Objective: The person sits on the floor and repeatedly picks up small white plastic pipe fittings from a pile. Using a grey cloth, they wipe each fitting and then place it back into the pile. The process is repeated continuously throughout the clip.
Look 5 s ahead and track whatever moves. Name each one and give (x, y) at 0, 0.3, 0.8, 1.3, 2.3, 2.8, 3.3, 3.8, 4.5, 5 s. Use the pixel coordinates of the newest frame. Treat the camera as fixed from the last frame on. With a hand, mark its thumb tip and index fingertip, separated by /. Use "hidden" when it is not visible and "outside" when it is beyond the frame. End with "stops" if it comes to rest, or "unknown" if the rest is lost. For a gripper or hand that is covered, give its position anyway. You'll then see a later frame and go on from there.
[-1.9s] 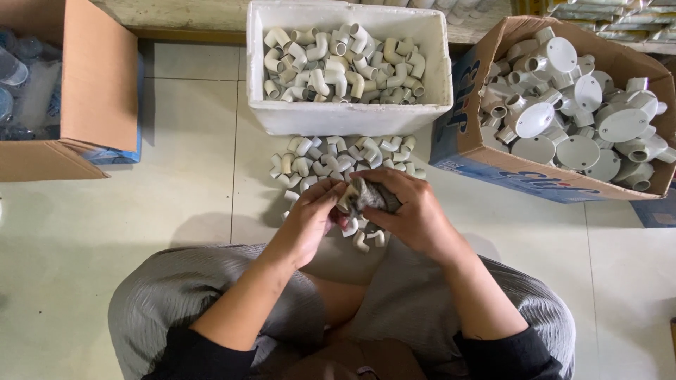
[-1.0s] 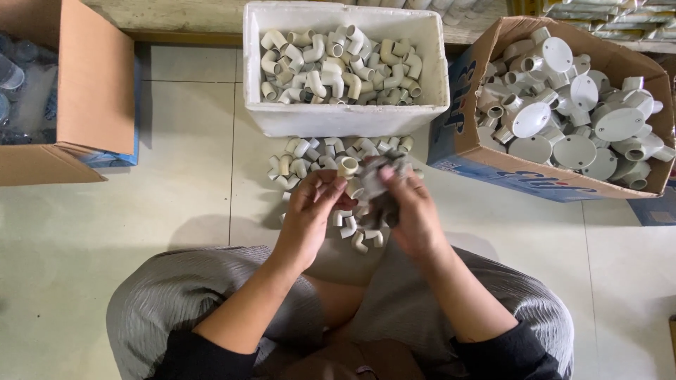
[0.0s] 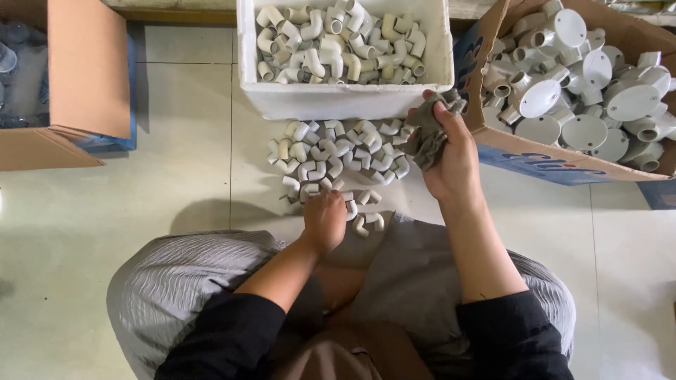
grey cloth: (428, 131) (412, 133) (360, 161) (360, 158) (355, 164) (369, 163) (371, 159) (366, 165) (372, 169) (390, 177)
white plastic elbow fitting: (345, 196) (346, 194) hidden hidden hidden (330, 136) (339, 165) (338, 164) (336, 162) (353, 161)
left hand: (342, 208)/(334, 205) (349, 200)/(335, 195) (359, 169)/(353, 169) (349, 162)/(348, 164) (327, 147)/(340, 185) (342, 151)/(343, 150) (338, 155)/(348, 155) (331, 158)/(349, 195) (338, 155)/(344, 186) (348, 168)/(349, 161)
right hand: (438, 106)/(427, 94) (417, 118)/(405, 100) (349, 164)/(354, 144) (333, 161)/(349, 135) (333, 184)/(353, 148) (353, 158)/(363, 153) (352, 156)/(352, 148) (342, 187)/(354, 151) (351, 179)/(355, 164) (376, 152)/(369, 157)

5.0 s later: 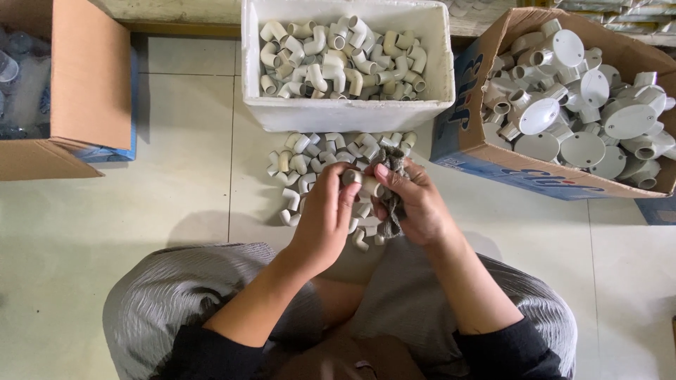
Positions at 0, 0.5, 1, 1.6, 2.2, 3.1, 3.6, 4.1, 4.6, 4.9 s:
grey cloth: (393, 192) (426, 140) (408, 148) (374, 170) (384, 177) (387, 179) (378, 186) (369, 184) (377, 178) (383, 178)
white plastic elbow fitting: (353, 225) (355, 211) (356, 202) (357, 193) (357, 178) (360, 169) (348, 176) (347, 155) (356, 164) (357, 165)
left hand: (352, 183)/(352, 176) (371, 193)/(358, 199) (356, 213)/(349, 209) (362, 179)/(362, 173) (362, 187)/(354, 166) (351, 161)/(359, 167) (340, 157)/(340, 200) (346, 165)/(350, 163) (358, 170)/(366, 168) (355, 174)/(363, 160)
right hand: (379, 168)/(372, 172) (411, 131)/(422, 108) (420, 135)/(416, 117) (358, 167)/(359, 141) (376, 172)/(373, 162) (364, 189)/(363, 152) (378, 175)/(371, 169) (362, 184)/(362, 172) (354, 193)/(363, 135) (368, 173)/(373, 161)

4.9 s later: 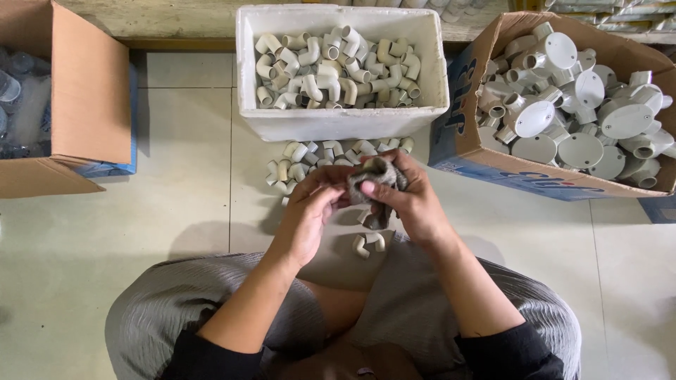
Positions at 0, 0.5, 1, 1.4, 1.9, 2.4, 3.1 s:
grey cloth: (377, 188) (377, 183) (381, 187) (370, 198) (370, 195) (438, 143) (371, 174)
white plastic elbow fitting: hidden hidden hidden (305, 191) (305, 191) (317, 188) (346, 179)
left hand: (348, 185)/(356, 170) (356, 183)/(350, 164) (363, 189)/(351, 176) (335, 171)/(341, 219) (340, 176)/(345, 213) (340, 200)/(331, 200) (365, 192)/(358, 181)
right hand: (362, 184)/(367, 171) (365, 175)/(367, 161) (368, 197)/(370, 165) (358, 205)/(358, 162) (356, 192)/(354, 173) (445, 125)/(435, 108) (369, 170)/(363, 139)

